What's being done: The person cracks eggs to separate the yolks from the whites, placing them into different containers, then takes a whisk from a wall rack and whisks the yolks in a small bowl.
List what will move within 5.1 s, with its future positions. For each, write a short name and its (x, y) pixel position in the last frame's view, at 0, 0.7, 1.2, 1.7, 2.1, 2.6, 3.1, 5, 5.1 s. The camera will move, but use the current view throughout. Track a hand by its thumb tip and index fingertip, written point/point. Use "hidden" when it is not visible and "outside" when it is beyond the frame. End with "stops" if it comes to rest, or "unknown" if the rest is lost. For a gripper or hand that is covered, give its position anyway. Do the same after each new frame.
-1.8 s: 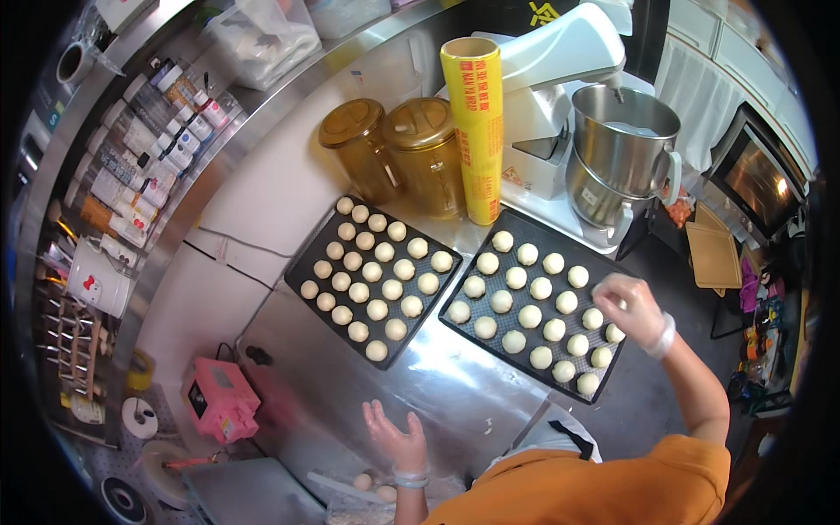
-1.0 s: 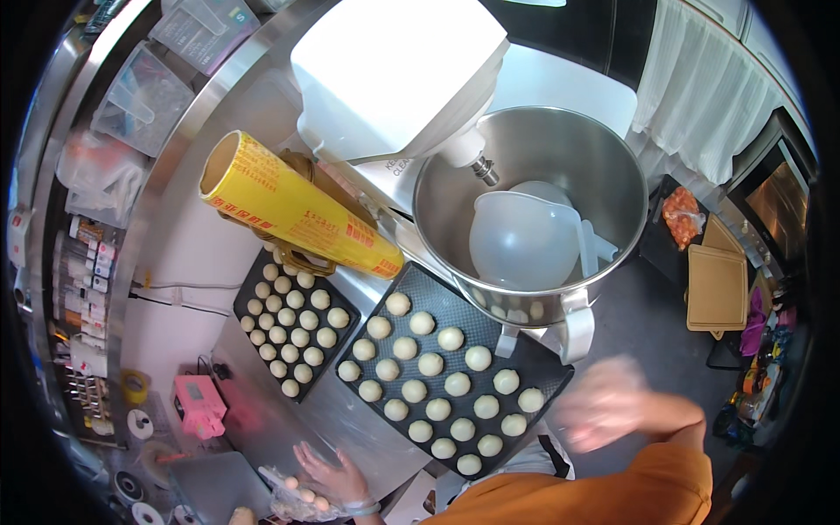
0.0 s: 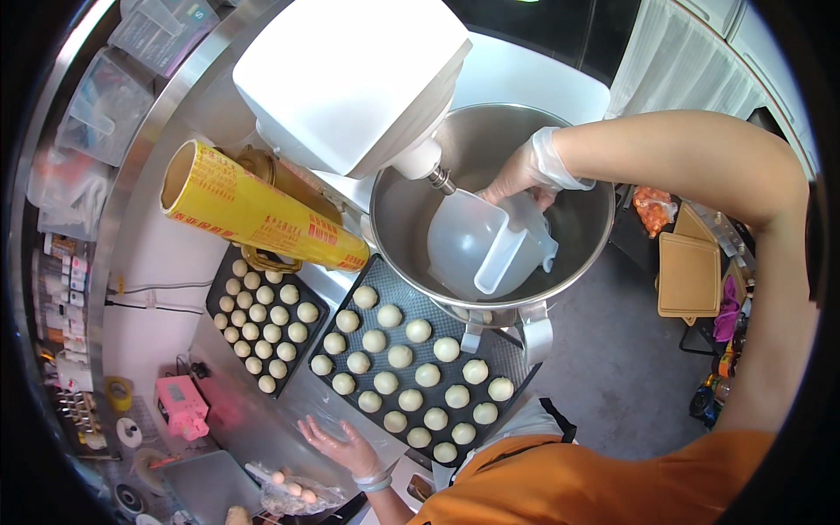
translucent plastic scoop bowl with handle: (522, 226) (514, 180) (525, 152) (595, 96) (501, 509) (366, 439) (366, 452) (309, 454) (309, 454)
small steel bowl: hidden hidden (533, 141) (374, 335) (305, 412) (266, 452) stops
pale brown egg: (308, 496) (308, 496) (308, 496) (308, 496) (308, 496) (308, 496) (308, 496) (401, 461) (401, 460)
left hand: (342, 424)/(310, 417) (338, 436)/(305, 429) (333, 435)/(303, 429) (318, 454)/(288, 450) (294, 490)/(273, 490) (315, 440)/(302, 423) (321, 418)/(295, 406) (289, 472)/(278, 463) (292, 470)/(280, 460)
right hand: (473, 213)/(493, 212) (478, 197)/(513, 142) (485, 131)/(515, 97) (600, 16)/(562, 29) (533, 446)/(544, 403) (369, 402)/(363, 396) (370, 433)/(363, 421) (396, 464)/(390, 455) (396, 463)/(389, 453)

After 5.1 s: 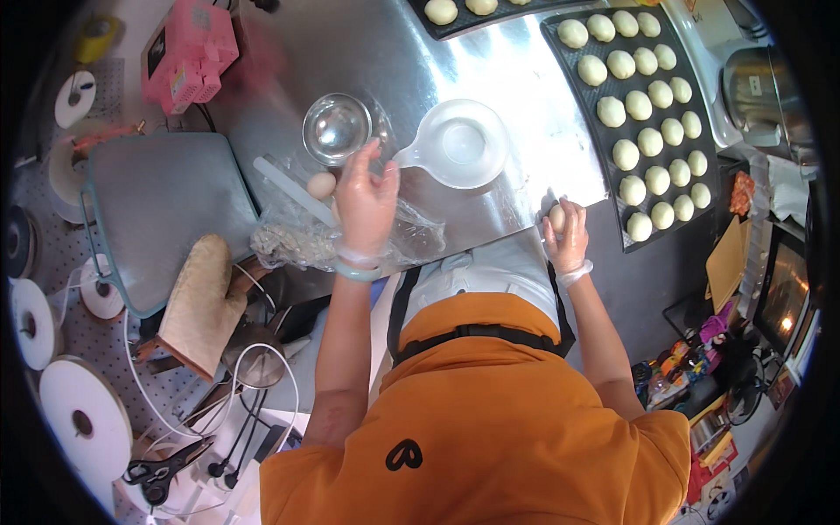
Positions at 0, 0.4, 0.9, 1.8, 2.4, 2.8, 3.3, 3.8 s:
translucent plastic scoop bowl with handle: (461, 144) (461, 146) (433, 154) stops
pale brown egg: (558, 218) (556, 220) (563, 204) (410, 198) (432, 185) (435, 196) (442, 197) (443, 190)
left hand: (392, 168)/(378, 143) (416, 159)/(409, 142) (415, 196)/(397, 170) (418, 216)/(397, 180) (441, 199)/(421, 167) (442, 211)/(424, 180) (450, 211)/(429, 180) (453, 201)/(433, 173)
right hand: (548, 219)/(562, 199) (545, 221)/(558, 200) (542, 210)/(556, 181) (417, 215)/(403, 183) (436, 197)/(426, 175) (436, 210)/(431, 189) (441, 209)/(435, 191) (440, 197)/(438, 178)

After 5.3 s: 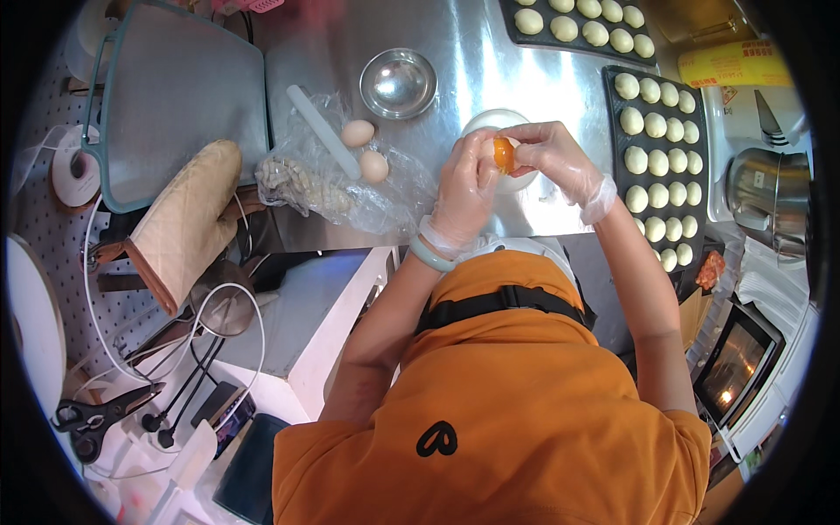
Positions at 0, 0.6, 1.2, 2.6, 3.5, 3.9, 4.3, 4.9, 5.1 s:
left hand: (492, 151)/(493, 134) (477, 142)/(488, 126) (478, 140)/(491, 135) (476, 145)/(481, 138) (465, 148)/(467, 132) (479, 153)/(482, 134) (484, 149)/(489, 134) (486, 143)/(494, 134) (479, 143)/(487, 135)
right hand: (509, 153)/(498, 144) (534, 158)/(518, 136) (547, 155)/(534, 119) (517, 154)/(504, 121) (520, 160)/(502, 126) (519, 162)/(500, 130) (517, 160)/(497, 132) (527, 164)/(507, 131) (528, 163)/(513, 132)

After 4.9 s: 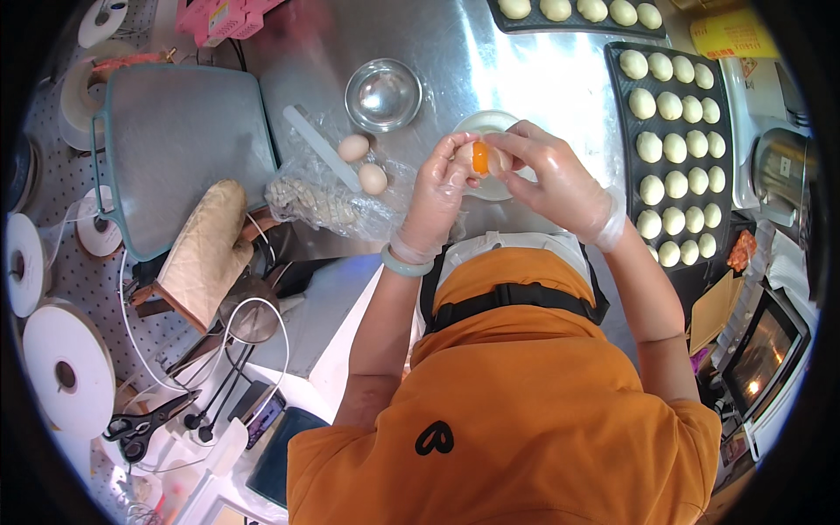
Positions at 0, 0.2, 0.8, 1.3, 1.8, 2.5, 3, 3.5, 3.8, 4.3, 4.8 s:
pale brown egg: (480, 157) (474, 158) (452, 167) (438, 170) (440, 168) (436, 164) (443, 151) (433, 159) (434, 167) (432, 165) (438, 156)
left hand: (470, 154)/(481, 141) (462, 154)/(474, 142) (440, 161)/(453, 149) (426, 164)/(439, 156) (426, 161)/(442, 151) (422, 156)/(439, 144) (433, 143)/(445, 137) (426, 148)/(435, 147) (425, 155)/(436, 154) (424, 155)/(436, 147) (431, 142)/(441, 141)
right hand: (513, 173)/(488, 141) (517, 171)/(497, 139) (502, 167)/(484, 138) (473, 172)/(457, 146) (486, 166)/(471, 138) (477, 168)/(462, 140) (494, 165)/(482, 133) (466, 169)/(451, 139) (468, 171)/(452, 139) (489, 167)/(473, 138) (496, 168)/(486, 134)

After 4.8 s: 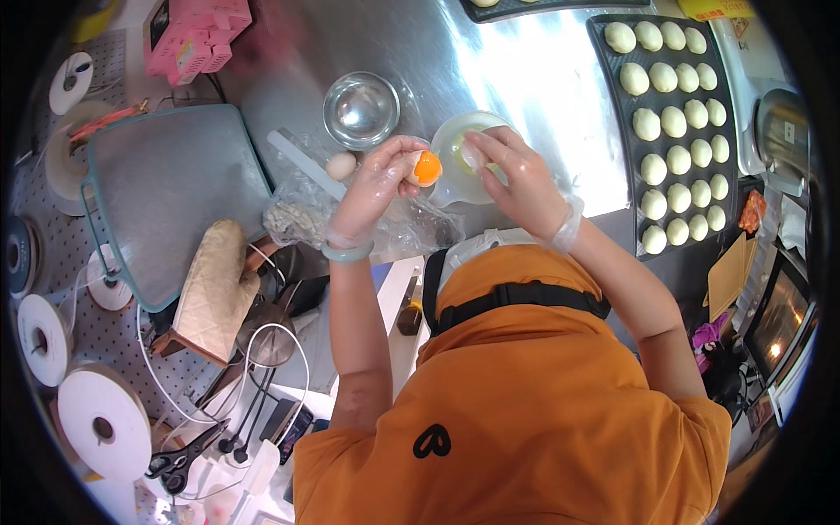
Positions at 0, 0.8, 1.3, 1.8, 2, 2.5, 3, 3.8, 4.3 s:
pale brown egg: (424, 168) (417, 182) (423, 177) (384, 176) (335, 147) (335, 116) (308, 156) (377, 230) (381, 214)
left hand: (414, 154)/(426, 151) (407, 170)/(418, 164) (411, 163)/(421, 160) (362, 160)/(380, 152) (319, 137)/(336, 128) (341, 117)/(335, 101) (307, 151)/(308, 137) (388, 226)/(369, 215) (382, 238)/(363, 225)
right hand: (486, 172)/(469, 138) (455, 177)/(436, 147) (477, 166)/(461, 135) (491, 161)/(476, 127) (498, 157)/(484, 122) (499, 166)/(481, 130) (476, 176)/(460, 139) (373, 198)/(365, 180) (364, 195)/(355, 160)

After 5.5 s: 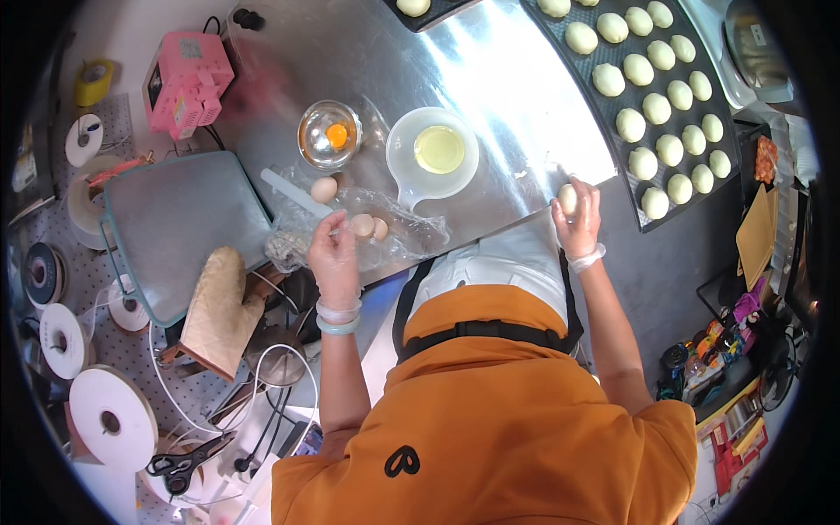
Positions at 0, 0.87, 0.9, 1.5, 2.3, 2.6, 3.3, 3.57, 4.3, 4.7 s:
pale brown egg: (567, 198) (428, 199) (426, 199) (428, 184) (414, 168) (413, 168) (403, 170) (403, 172) (406, 172) (410, 163)
left hand: (346, 225)/(345, 216) (432, 217)/(431, 172) (427, 216)/(426, 173) (438, 197)/(424, 162) (406, 170)/(408, 144) (400, 172)/(412, 147) (384, 175)/(401, 150) (387, 175)/(403, 152) (388, 174)/(403, 152) (389, 168)/(401, 146)
right hand: (556, 201)/(573, 178) (434, 180)/(421, 192) (427, 189)/(419, 194) (435, 192)/(429, 165) (418, 164)/(416, 146) (422, 164)/(418, 150) (441, 160)/(433, 143) (456, 155)/(445, 135) (439, 152)/(427, 142) (441, 143)/(437, 132)

